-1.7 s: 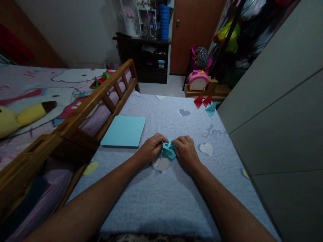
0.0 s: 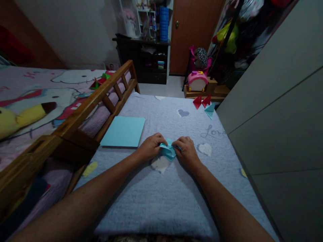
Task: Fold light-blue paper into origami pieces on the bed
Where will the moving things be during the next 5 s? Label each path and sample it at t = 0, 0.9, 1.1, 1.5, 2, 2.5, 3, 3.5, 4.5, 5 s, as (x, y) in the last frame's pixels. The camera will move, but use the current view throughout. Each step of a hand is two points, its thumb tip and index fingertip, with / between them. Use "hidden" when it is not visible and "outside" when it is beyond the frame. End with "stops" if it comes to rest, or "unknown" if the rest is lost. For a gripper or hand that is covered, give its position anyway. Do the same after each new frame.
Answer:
right hand: (174, 147)/(171, 147) (179, 147)/(176, 148) (179, 147)/(175, 149) (178, 148)/(176, 149) (169, 148)/(168, 148) (168, 149)/(166, 150) (175, 148)/(171, 148) (173, 148)/(170, 148) (166, 148)/(165, 148) (166, 149)/(165, 147)

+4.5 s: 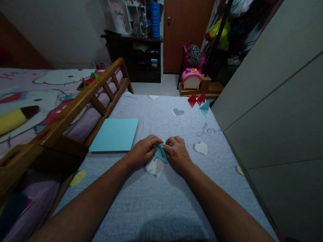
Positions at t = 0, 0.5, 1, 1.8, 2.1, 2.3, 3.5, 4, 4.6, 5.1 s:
left hand: (156, 149)/(163, 145) (155, 149)/(164, 144) (156, 149)/(164, 145) (157, 150)/(162, 144) (158, 152)/(166, 142) (157, 151)/(166, 141) (152, 152)/(162, 152) stops

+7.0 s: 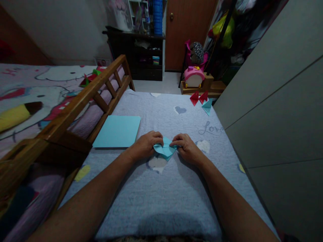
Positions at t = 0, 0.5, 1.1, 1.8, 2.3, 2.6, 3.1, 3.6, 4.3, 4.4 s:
right hand: (179, 147)/(170, 147) (179, 146)/(172, 145) (177, 146)/(175, 149) (184, 149)/(175, 146) (183, 152)/(176, 151) (173, 154)/(166, 144) (170, 153)/(163, 146) (182, 154)/(173, 148) (169, 151)/(163, 147) (168, 152)/(163, 147)

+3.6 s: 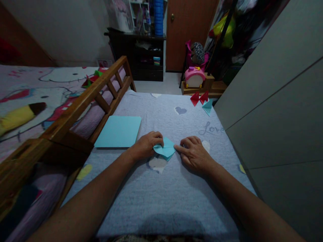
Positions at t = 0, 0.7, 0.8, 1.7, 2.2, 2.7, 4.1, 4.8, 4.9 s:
right hand: (183, 154)/(174, 148) (169, 152)/(163, 147) (169, 152)/(163, 147) (177, 151)/(169, 140) (172, 145)/(171, 141) (173, 144)/(171, 143) (172, 150)/(169, 148) (173, 153)/(169, 147) (176, 154)/(172, 147)

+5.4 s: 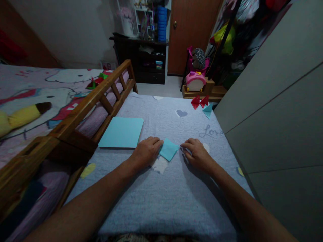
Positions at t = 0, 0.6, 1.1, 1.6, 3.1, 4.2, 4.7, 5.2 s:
left hand: (159, 148)/(163, 146) (164, 159)/(170, 140) (160, 153)/(169, 149) (159, 154)/(164, 155) (160, 155)/(165, 156) (159, 154)/(166, 152) (161, 150)/(166, 151) (161, 149)/(168, 146)
right hand: (184, 151)/(179, 148) (179, 155)/(170, 152) (173, 158)/(167, 154) (172, 159)/(168, 154) (172, 156)/(168, 154) (165, 162)/(164, 160) (165, 162)/(165, 160) (167, 160)/(166, 160)

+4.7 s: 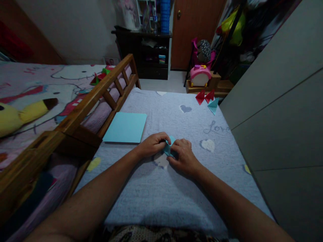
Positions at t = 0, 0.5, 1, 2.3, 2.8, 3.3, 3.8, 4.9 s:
right hand: (169, 157)/(169, 155) (171, 155)/(170, 156) (170, 152)/(167, 154) (169, 151)/(166, 151) (168, 148)/(172, 147) (168, 149)/(172, 148) (169, 149)/(172, 148) (179, 147)/(177, 148)

